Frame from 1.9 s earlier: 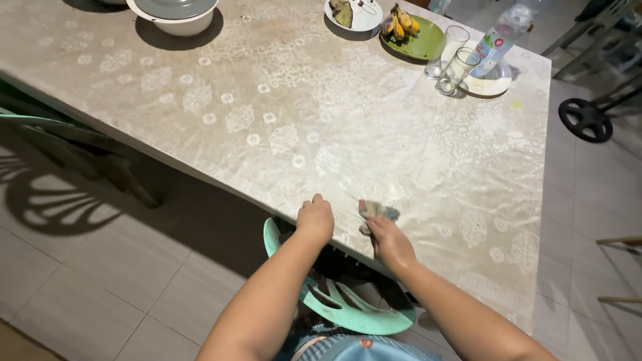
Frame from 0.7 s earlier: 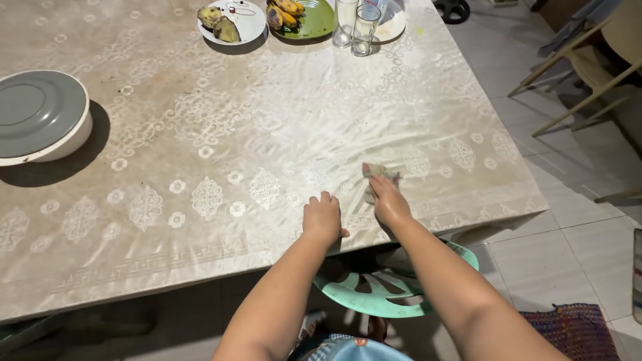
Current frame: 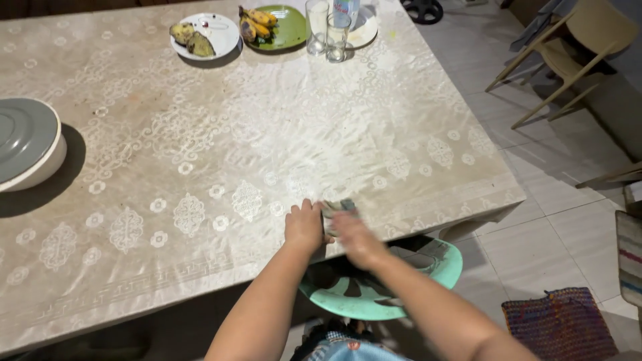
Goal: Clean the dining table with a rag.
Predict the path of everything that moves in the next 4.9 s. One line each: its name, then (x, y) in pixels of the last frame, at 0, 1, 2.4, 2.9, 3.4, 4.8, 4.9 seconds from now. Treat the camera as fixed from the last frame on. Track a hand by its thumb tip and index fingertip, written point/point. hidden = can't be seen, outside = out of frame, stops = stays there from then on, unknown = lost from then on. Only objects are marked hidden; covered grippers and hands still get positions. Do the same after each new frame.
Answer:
small grey-beige rag: (339, 212) (346, 176) (404, 129) (395, 107) (378, 90) (247, 78) (249, 82)
left hand: (332, 243)/(317, 208) (330, 189)/(322, 171) (282, 195)/(264, 160) (272, 176)/(250, 140) (274, 176)/(251, 138) (280, 170)/(257, 134) (281, 170)/(256, 134)
right hand: (342, 234)/(337, 215) (359, 177)/(362, 167) (385, 132)/(396, 119) (375, 112)/(395, 101) (362, 94)/(378, 82) (243, 88)/(240, 79) (246, 97)/(243, 85)

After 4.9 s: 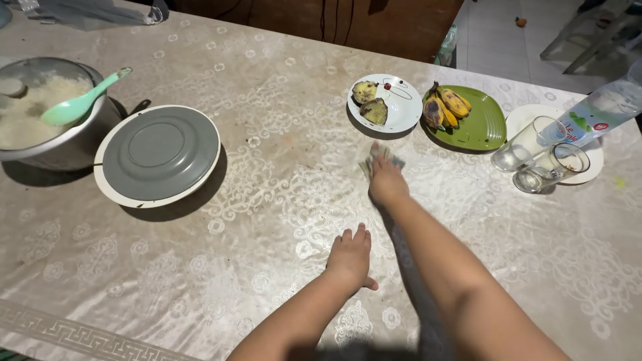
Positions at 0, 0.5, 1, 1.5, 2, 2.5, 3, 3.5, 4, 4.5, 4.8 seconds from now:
small grey-beige rag: (381, 160) (378, 173) (368, 166) (372, 164) (376, 180) (421, 192) (472, 226) (490, 264) (477, 264) outside (331, 291)
left hand: (374, 291)/(365, 230) (375, 290)/(366, 231) (335, 248)/(332, 197) (331, 251)/(331, 198) (331, 250)/(330, 197) (333, 251)/(332, 197) (330, 249)/(329, 195) (328, 248)/(328, 196) (331, 251)/(330, 197) (333, 251)/(345, 217) (341, 259)/(349, 241)
right hand: (371, 175)/(374, 159) (367, 183)/(373, 162) (356, 181)/(363, 165) (372, 177)/(369, 159) (370, 188)/(360, 188) (410, 195)/(408, 192) (453, 232)/(459, 216) (469, 263)/(476, 250) (462, 261)/(466, 247) (485, 341)/(509, 337) (310, 315)/(318, 289)

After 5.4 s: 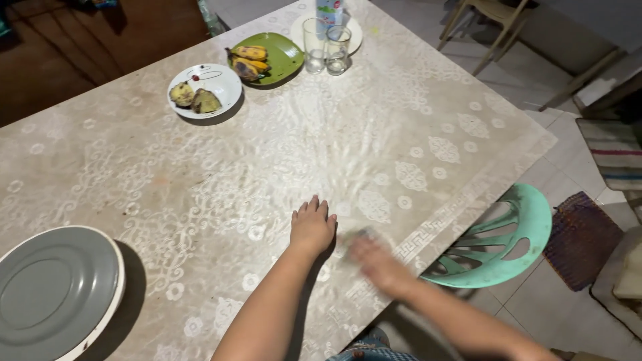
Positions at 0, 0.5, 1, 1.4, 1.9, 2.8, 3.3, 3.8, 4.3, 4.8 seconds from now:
small grey-beige rag: (361, 241) (373, 242) (381, 218) (391, 203) (398, 220) (478, 160) (432, 146) (267, 180) (210, 190) (197, 191)
left hand: (333, 217)/(324, 201) (363, 220)/(351, 211) (368, 222)/(355, 211) (368, 229)/(351, 210) (367, 227)/(350, 206) (366, 227)/(351, 209) (289, 218)/(276, 206) (209, 237)/(194, 221) (209, 235)/(195, 230) (218, 235)/(200, 228)
right hand: (362, 267)/(345, 255) (379, 270)/(367, 254) (387, 244)/(378, 222) (393, 226)/(383, 206) (400, 250)/(391, 216) (445, 165)/(459, 153) (417, 152)/(419, 146) (275, 197)/(260, 188) (226, 200)/(214, 192) (208, 205)/(198, 199)

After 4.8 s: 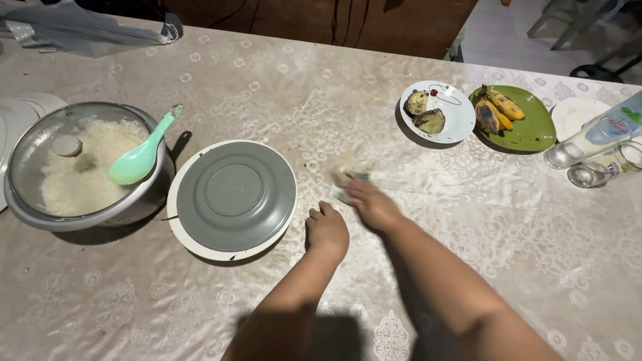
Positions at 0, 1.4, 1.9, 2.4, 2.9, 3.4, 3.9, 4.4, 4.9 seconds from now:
small grey-beige rag: (350, 182) (363, 167) (315, 168) (326, 133) (300, 150) (318, 144) (311, 162) (333, 124) (368, 192)
left hand: (336, 229)/(326, 210) (342, 228)/(334, 214) (341, 226)/(336, 212) (338, 226)/(334, 210) (337, 229)/(333, 212) (336, 227)/(332, 211) (336, 231)/(332, 220) (338, 229)/(328, 207) (319, 239)/(321, 218)
right hand: (350, 200)/(345, 188) (371, 174)/(363, 164) (327, 181)/(314, 171) (323, 148)/(318, 130) (297, 171)/(287, 162) (318, 158)/(311, 140) (319, 180)/(302, 168) (334, 138)/(324, 123) (360, 203)/(361, 187)

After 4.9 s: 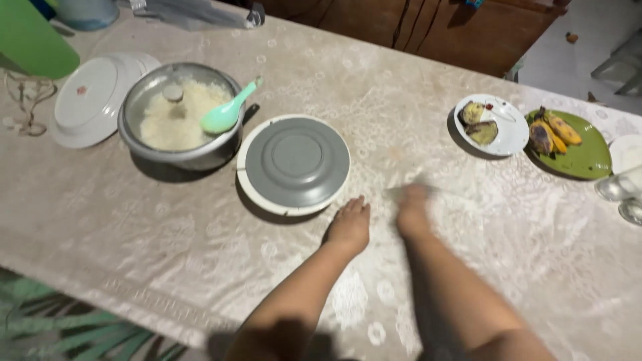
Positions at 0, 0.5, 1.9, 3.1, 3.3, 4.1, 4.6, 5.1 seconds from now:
small grey-beige rag: (412, 192) (442, 248) (263, 310) (228, 182) (145, 195) (212, 267) (252, 310) (379, 315)
left hand: (361, 222)/(366, 204) (311, 272)/(306, 250) (242, 299)/(251, 279) (131, 263)/(132, 241) (117, 254)/(118, 234) (150, 263)/(156, 241) (247, 283)/(255, 260) (292, 277)/(299, 256)
right hand: (403, 200)/(406, 186) (410, 253)/(404, 235) (275, 350)/(268, 311) (220, 194)/(224, 175) (145, 214)/(130, 190) (151, 325)/(134, 314) (233, 325)/(236, 322) (351, 316)/(364, 302)

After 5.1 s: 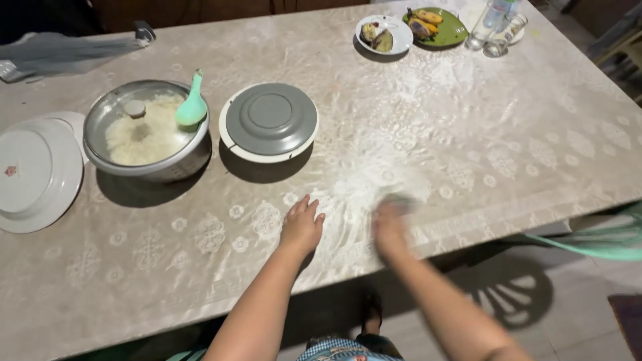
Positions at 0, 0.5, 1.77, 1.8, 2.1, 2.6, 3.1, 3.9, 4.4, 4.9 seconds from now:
small grey-beige rag: (396, 205) (463, 132) (415, 111) (407, 119) (425, 104) (347, 130) (314, 88) (402, 124) (281, 249) (446, 207)
left hand: (322, 216)/(316, 201) (337, 167)/(328, 157) (351, 163)/(340, 149) (351, 163)/(339, 149) (350, 163)/(341, 149) (353, 157)/(343, 146) (354, 159)/(345, 144) (354, 166)/(347, 149) (329, 201)/(322, 185) (336, 220)/(329, 204)
right hand: (379, 220)/(381, 205) (441, 133)/(454, 124) (406, 128)/(403, 115) (402, 134)/(398, 118) (409, 118)/(411, 109) (359, 152)/(348, 140) (314, 105)/(305, 93) (405, 147)/(396, 134) (305, 277)/(294, 258) (422, 216)/(435, 201)

